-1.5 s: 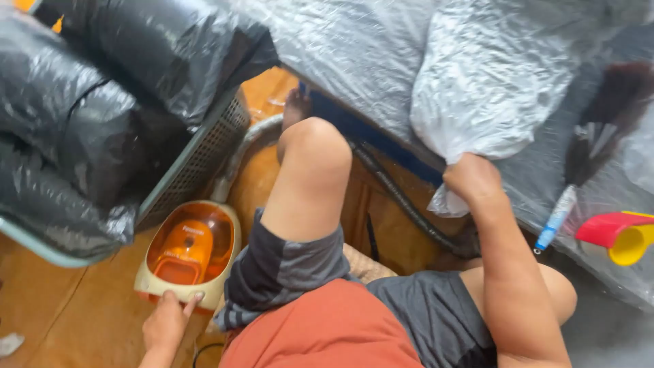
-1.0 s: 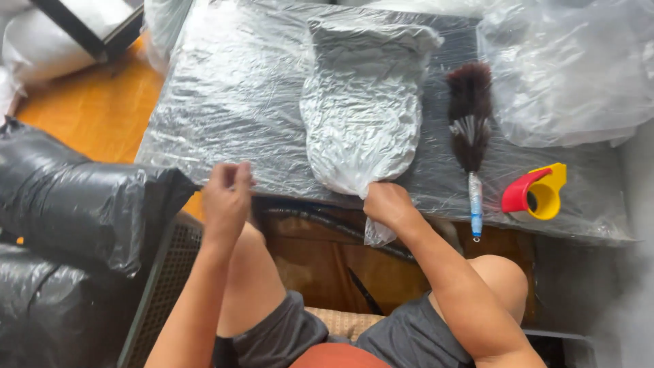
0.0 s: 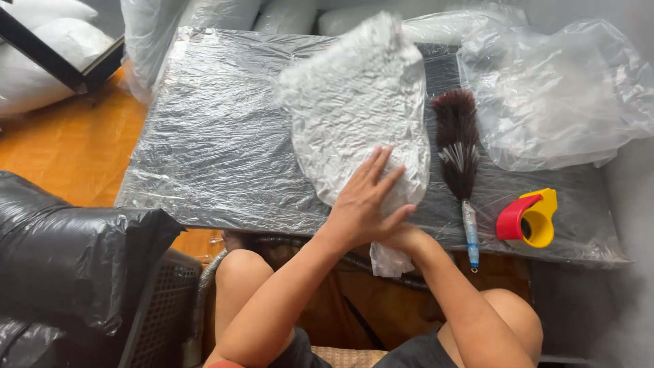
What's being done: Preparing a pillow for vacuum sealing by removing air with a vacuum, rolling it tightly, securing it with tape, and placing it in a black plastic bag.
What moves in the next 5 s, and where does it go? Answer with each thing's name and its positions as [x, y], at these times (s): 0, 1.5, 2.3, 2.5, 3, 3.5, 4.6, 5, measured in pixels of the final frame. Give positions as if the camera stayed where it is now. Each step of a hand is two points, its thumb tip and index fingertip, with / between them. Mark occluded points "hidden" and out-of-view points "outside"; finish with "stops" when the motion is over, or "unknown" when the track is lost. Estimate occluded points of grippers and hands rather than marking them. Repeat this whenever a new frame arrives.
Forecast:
white pillow in clear plastic bag: [358, 118] [347, 136] [350, 140] [350, 137] [354, 121] [357, 124] [362, 117] [361, 124]
left hand: [414, 209]/[404, 167] [404, 213]/[398, 167] [328, 176]/[296, 184] [339, 167]/[331, 175] [343, 147]/[329, 158] [378, 223]/[358, 225] [371, 226]/[366, 225] [367, 227]/[369, 230]
right hand: [351, 227]/[368, 230] [335, 224]/[346, 217] [362, 230]/[373, 231] [369, 227]/[383, 225] [361, 214]/[370, 214] [365, 222]/[373, 222] [372, 233]/[379, 226] [363, 277]/[365, 252]

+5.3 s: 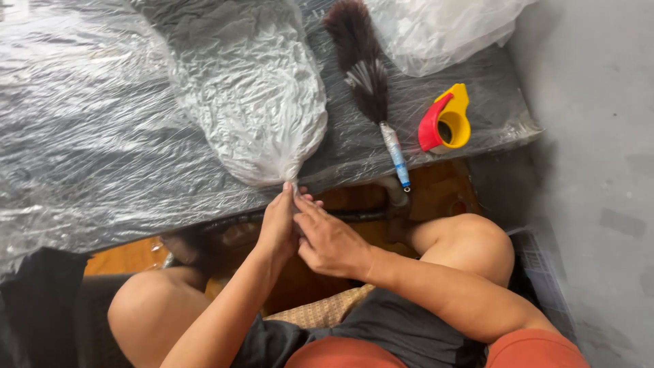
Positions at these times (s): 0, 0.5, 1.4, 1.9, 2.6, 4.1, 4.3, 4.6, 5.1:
white pillow in clear plastic bag: [250, 82] [249, 88] [244, 84] [244, 84] [245, 96] [243, 97] [246, 99] [245, 110] [243, 109]
red and yellow tape dispenser: [445, 121] [445, 121] [445, 121] [445, 121] [445, 121] [423, 141] [406, 154] [376, 169] [330, 185]
left hand: [289, 182]/[306, 187] [283, 181]/[298, 193] [265, 176]/[282, 197] [271, 179]/[277, 187] [298, 194]/[291, 191] [299, 194]/[308, 194] [301, 193]/[308, 195] [288, 195]/[306, 198] [275, 198]/[303, 196]
right hand: [301, 239]/[292, 216] [304, 186]/[299, 191] [301, 191]/[309, 194] [298, 198]/[303, 194] [303, 221]/[298, 224] [435, 120]/[430, 138] [404, 161]/[414, 152] [383, 152]/[374, 156] [334, 174]/[328, 173]

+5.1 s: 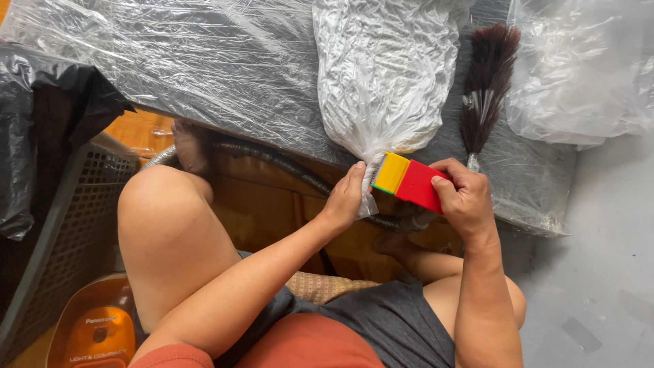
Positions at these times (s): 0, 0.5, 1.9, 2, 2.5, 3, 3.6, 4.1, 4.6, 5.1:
white pillow in clear plastic bag: [386, 63] [386, 64] [386, 74] [385, 73] [386, 76] [385, 74] [381, 77] [383, 81] stops
red and yellow tape dispenser: [413, 182] [404, 182] [399, 180] [401, 179] [406, 186] [414, 192] [445, 219] [445, 226] [433, 228] [444, 230]
left hand: [361, 164]/[375, 176] [367, 162]/[374, 177] [376, 154]/[382, 159] [377, 153]/[383, 159] [372, 156]/[380, 171] [370, 155]/[375, 172] [356, 151]/[361, 167] [357, 153]/[363, 168] [357, 159]/[358, 180] [355, 158]/[360, 174]
right hand: [435, 177]/[425, 172] [423, 179]/[417, 170] [416, 175]/[407, 159] [418, 177]/[407, 158] [409, 188]/[405, 166] [415, 196]/[412, 174] [455, 220]/[444, 202] [451, 228]/[440, 211] [438, 229]/[429, 215] [451, 232]/[439, 214]

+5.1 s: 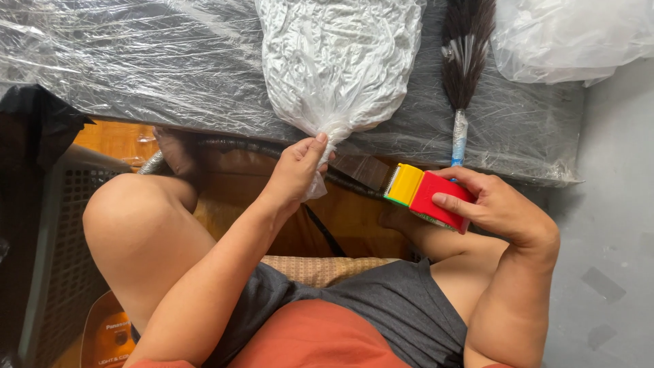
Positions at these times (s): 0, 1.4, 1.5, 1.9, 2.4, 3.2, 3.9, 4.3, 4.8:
red and yellow tape dispenser: [429, 197] [419, 204] [416, 207] [397, 227] [524, 140] [518, 135] stops
strip of clear tape: [360, 169] [356, 167] [355, 170] [353, 165] [339, 159] [348, 154] [339, 169] [331, 166] [297, 164]
left hand: [325, 135]/[335, 151] [338, 138]/[319, 166] [339, 142]/[333, 163] [338, 142]/[330, 165] [331, 139]/[309, 167] [332, 136]/[330, 162] [322, 146]/[327, 165] [320, 151]/[319, 164] [317, 159]/[317, 174]
right hand: [436, 198]/[423, 181] [420, 203]/[416, 191] [414, 205]/[414, 189] [389, 222]/[404, 212] [540, 140]/[545, 121] [362, 148]/[359, 140] [354, 169]/[348, 167] [325, 162]/[322, 158] [299, 156]/[294, 150]

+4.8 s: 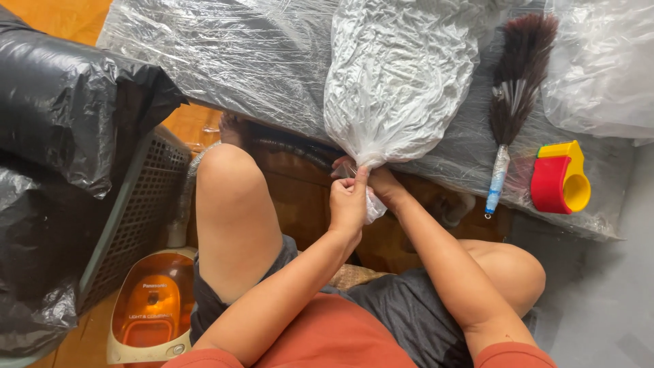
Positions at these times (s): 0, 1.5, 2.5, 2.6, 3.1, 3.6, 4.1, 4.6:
white pillow in clear plastic bag: [404, 74] [399, 61] [402, 88] stops
strip of clear tape: [342, 171] hidden [400, 195] [399, 195] [401, 199] [403, 197] stops
left hand: [364, 168]/[359, 182] [364, 175]/[367, 174] [394, 193]/[390, 190] [395, 195]/[390, 189] [393, 195]/[387, 191] [398, 197]/[389, 192] stops
right hand: [345, 165]/[340, 159] [347, 163]/[349, 171] [414, 193]/[410, 192] [412, 195]/[408, 192] [416, 196]/[410, 192] [418, 195]/[413, 193] [418, 196]/[416, 191] [421, 197]/[428, 201]

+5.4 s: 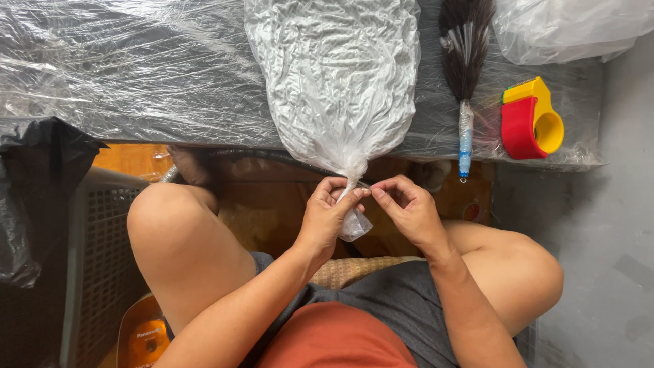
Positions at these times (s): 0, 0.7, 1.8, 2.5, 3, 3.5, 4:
white pillow in clear plastic bag: [335, 74] [336, 75] [337, 73] [338, 75] [337, 76] [339, 64] [355, 30]
left hand: [362, 190]/[351, 183] [359, 185]/[359, 187] [351, 183]/[359, 198] [355, 186]/[362, 194] [355, 188]/[360, 192] [360, 199]/[350, 182] [335, 196]/[350, 170]
right hand: [374, 190]/[373, 187] [371, 191]/[370, 185] [357, 186]/[358, 192] [357, 193]/[348, 185] [363, 184]/[374, 165] [362, 177]/[370, 165] [357, 166]/[361, 162]

